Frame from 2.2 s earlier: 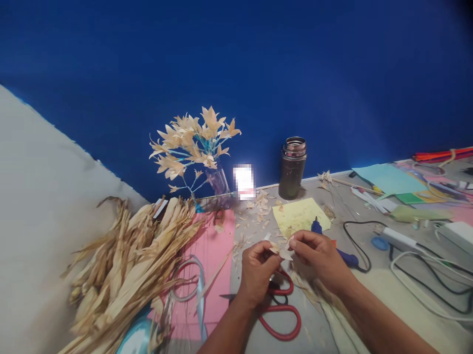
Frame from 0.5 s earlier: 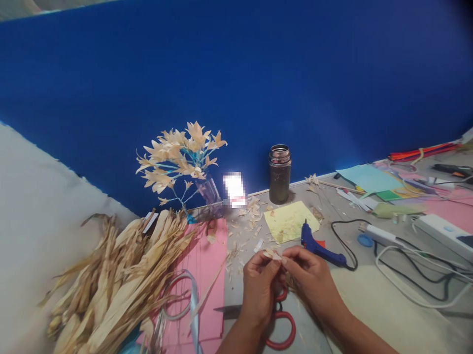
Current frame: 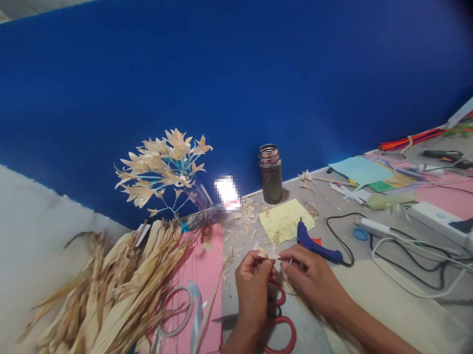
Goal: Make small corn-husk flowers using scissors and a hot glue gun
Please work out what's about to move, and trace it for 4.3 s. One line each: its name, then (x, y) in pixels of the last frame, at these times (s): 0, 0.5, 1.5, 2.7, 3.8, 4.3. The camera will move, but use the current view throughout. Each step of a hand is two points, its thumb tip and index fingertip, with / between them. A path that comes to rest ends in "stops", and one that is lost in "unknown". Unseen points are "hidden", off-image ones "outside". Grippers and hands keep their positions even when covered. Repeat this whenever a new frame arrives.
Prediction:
blue hot glue gun: (313, 246) (313, 246) (309, 241) (318, 232) stops
small corn-husk flower: (269, 257) (280, 253) (263, 216) (278, 224) stops
left hand: (273, 257)/(267, 262) (285, 258)/(281, 261) (269, 216)/(265, 218) (281, 223)/(276, 222) stops
right hand: (282, 264)/(275, 263) (287, 248)/(292, 256) (318, 247)/(314, 241) (322, 248)/(315, 251) stops

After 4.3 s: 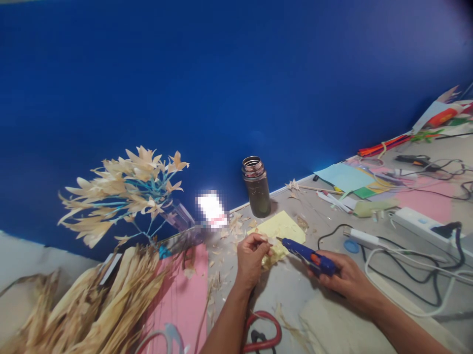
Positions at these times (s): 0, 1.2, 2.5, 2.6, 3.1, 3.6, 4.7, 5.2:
blue hot glue gun: (310, 257) (297, 257) (303, 274) stops
small corn-husk flower: (269, 245) (270, 240) (316, 288) (317, 290) (316, 291) (316, 287) (305, 274) (301, 265)
left hand: (270, 244)/(266, 242) (273, 241)/(264, 243) (299, 282)/(312, 295) (302, 285)/(314, 295) (298, 291)/(317, 297) (303, 295)/(322, 299) (289, 273)/(294, 284) (299, 274)/(293, 278)
right hand: (313, 276)/(308, 274) (300, 253)/(297, 254) (330, 269)/(321, 275) (329, 271)/(322, 278) (328, 277)/(318, 283) (329, 281)/(319, 288) (331, 273)/(321, 272) (304, 269)/(302, 274)

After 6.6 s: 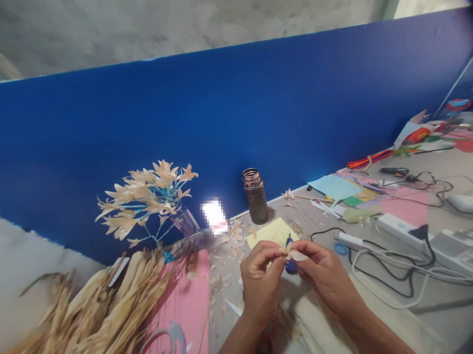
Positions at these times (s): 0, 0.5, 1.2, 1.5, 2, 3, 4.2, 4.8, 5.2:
small corn-husk flower: (294, 255) (293, 254) (284, 256) (288, 253) stops
left hand: (286, 256)/(287, 256) (289, 258)/(281, 257) (288, 257)/(280, 252) (289, 258)/(283, 255) (293, 259)/(286, 258) (290, 260)/(289, 260) (298, 265)/(291, 259) stops
right hand: (288, 253)/(287, 255) (290, 255)/(285, 254) (288, 254)/(286, 260) (289, 254)/(288, 263) (291, 257)/(289, 260) (292, 257)/(288, 259) (299, 255)/(302, 267) stops

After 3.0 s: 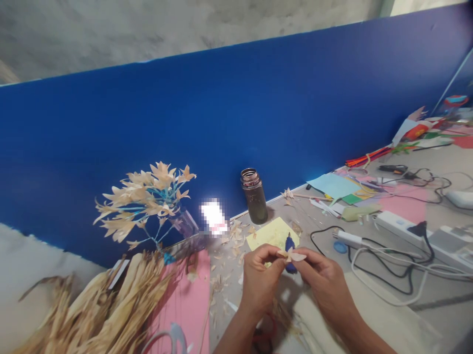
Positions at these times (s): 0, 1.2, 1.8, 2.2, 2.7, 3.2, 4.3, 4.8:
small corn-husk flower: (293, 256) (292, 255) (292, 256) (290, 254) (288, 252) (288, 252) (259, 260) (259, 258)
left hand: (289, 259)/(288, 259) (297, 264)/(290, 259) (296, 263)/(289, 257) (294, 262)/(287, 257) (289, 258)/(282, 252) (286, 257)/(278, 255) (256, 257)/(253, 257) (258, 257)/(256, 257)
right hand: (291, 256)/(287, 258) (297, 254)/(301, 266) (297, 254)/(301, 267) (294, 254)/(298, 266) (291, 251)/(295, 262) (288, 256)/(286, 254) (267, 256)/(269, 261) (270, 258)/(271, 263)

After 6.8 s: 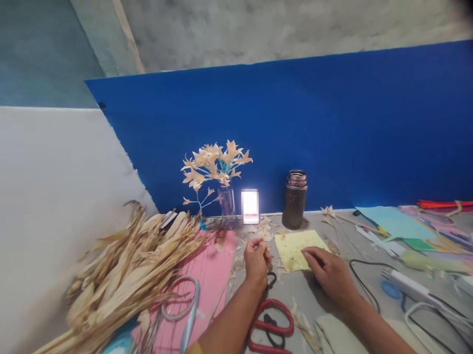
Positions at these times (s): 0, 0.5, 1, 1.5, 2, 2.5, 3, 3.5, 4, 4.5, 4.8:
blue hot glue gun: (325, 267) (325, 267) (325, 267) (325, 267) (325, 267) (325, 267) (325, 267) (325, 267) (325, 267) (327, 276) (334, 272)
small corn-husk flower: (262, 242) (259, 240) (257, 241) (256, 242) (264, 239) (269, 236) (273, 237) (276, 238) (276, 239) (271, 233) (271, 236)
corn-husk petal: hidden hidden hidden (268, 234) (277, 241) (282, 247) (282, 244) (284, 244) (282, 242) hidden hidden
right hand: (306, 254)/(301, 257) (308, 253)/(305, 255) (274, 237)/(273, 237) (263, 236)/(265, 230) (277, 241)/(282, 248) (280, 254)/(281, 250) (283, 258)/(281, 242) (287, 248)/(287, 235) (309, 253)/(306, 251) (335, 290)/(332, 278) (340, 278)/(341, 277)

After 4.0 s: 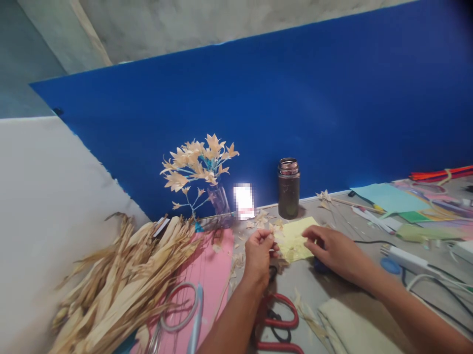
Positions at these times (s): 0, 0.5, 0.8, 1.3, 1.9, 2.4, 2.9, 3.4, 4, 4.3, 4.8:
blue hot glue gun: (320, 265) (328, 261) (334, 256) (328, 238) (323, 244) (323, 245) (323, 244) (321, 247) (323, 245) (323, 246) (319, 257)
small corn-husk flower: (271, 233) (267, 226) (267, 230) (277, 224) (283, 226) (283, 227) (283, 227) (282, 227) (280, 227) (281, 228) (290, 230)
left hand: (277, 233)/(271, 235) (273, 224)/(268, 227) (274, 228)/(270, 229) (281, 224)/(276, 227) (286, 225)/(281, 228) (287, 226)/(281, 229) (286, 227)/(281, 230) (286, 227)/(280, 230) (285, 227)/(279, 230) (286, 228)/(279, 231) (294, 230)/(287, 230)
right hand: (306, 242)/(303, 241) (335, 275)/(332, 263) (339, 262)/(341, 260) (332, 251)/(325, 257) (328, 256)/(325, 261) (326, 256)/(324, 261) (325, 258)/(324, 264) (324, 258)/(319, 259) (326, 258)/(324, 260) (323, 257)/(318, 258) (329, 263)/(324, 257)

